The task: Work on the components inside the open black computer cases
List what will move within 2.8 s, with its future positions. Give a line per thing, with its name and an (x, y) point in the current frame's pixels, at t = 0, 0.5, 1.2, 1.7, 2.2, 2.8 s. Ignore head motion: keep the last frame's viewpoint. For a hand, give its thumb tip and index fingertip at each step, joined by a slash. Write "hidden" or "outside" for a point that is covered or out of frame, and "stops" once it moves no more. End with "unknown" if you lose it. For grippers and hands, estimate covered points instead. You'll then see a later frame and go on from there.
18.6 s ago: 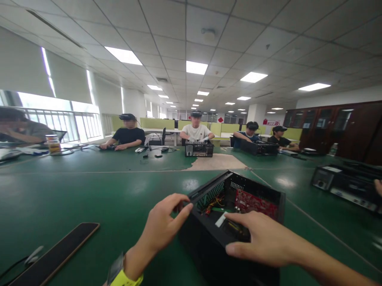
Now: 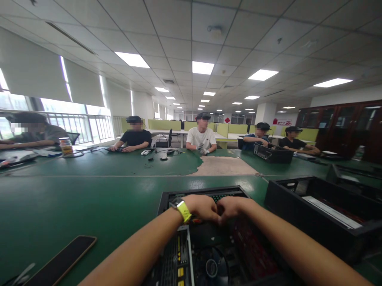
black computer case with yellow-labelled power supply: (212, 246) (219, 277) (208, 169) (207, 161) stops
black computer case with blue fan: (325, 216) (325, 216) (325, 216) (325, 216) (321, 218) (238, 265)
right hand: (222, 228)/(219, 218) outside/(243, 283) (211, 169)/(215, 160) (268, 241)/(269, 220) (311, 206)/(310, 200) (239, 216)/(242, 219)

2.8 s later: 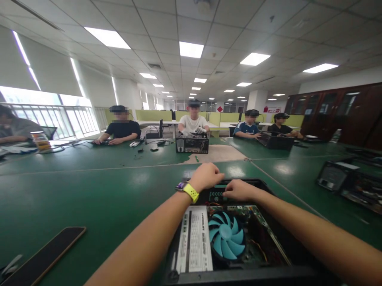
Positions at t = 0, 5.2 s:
black computer case with blue fan: (224, 238) (198, 140)
black computer case with blue motherboard: (352, 188) (319, 210)
left hand: (223, 176)/(216, 183) (162, 195)/(156, 200)
right hand: (224, 196)/(227, 199) (287, 194)/(293, 194)

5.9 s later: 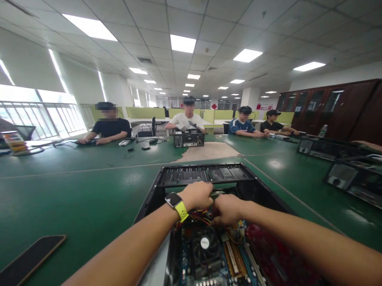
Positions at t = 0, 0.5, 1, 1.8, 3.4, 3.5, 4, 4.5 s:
black computer case with blue motherboard: (218, 234) (218, 234) (218, 234) (218, 234) (213, 231) (208, 216) (190, 170) (188, 149)
black computer case with perforated panel: (358, 183) (358, 183) (358, 183) (358, 183) (358, 183) (358, 183) (358, 183) (303, 203)
green RAM stick: (214, 194) hidden hidden hidden (199, 219) (199, 219) hidden hidden
right hand: (215, 227)/(218, 220) (222, 235)/(215, 234) (225, 235)/(224, 236) (222, 209)/(219, 204) outside/(268, 275) unknown

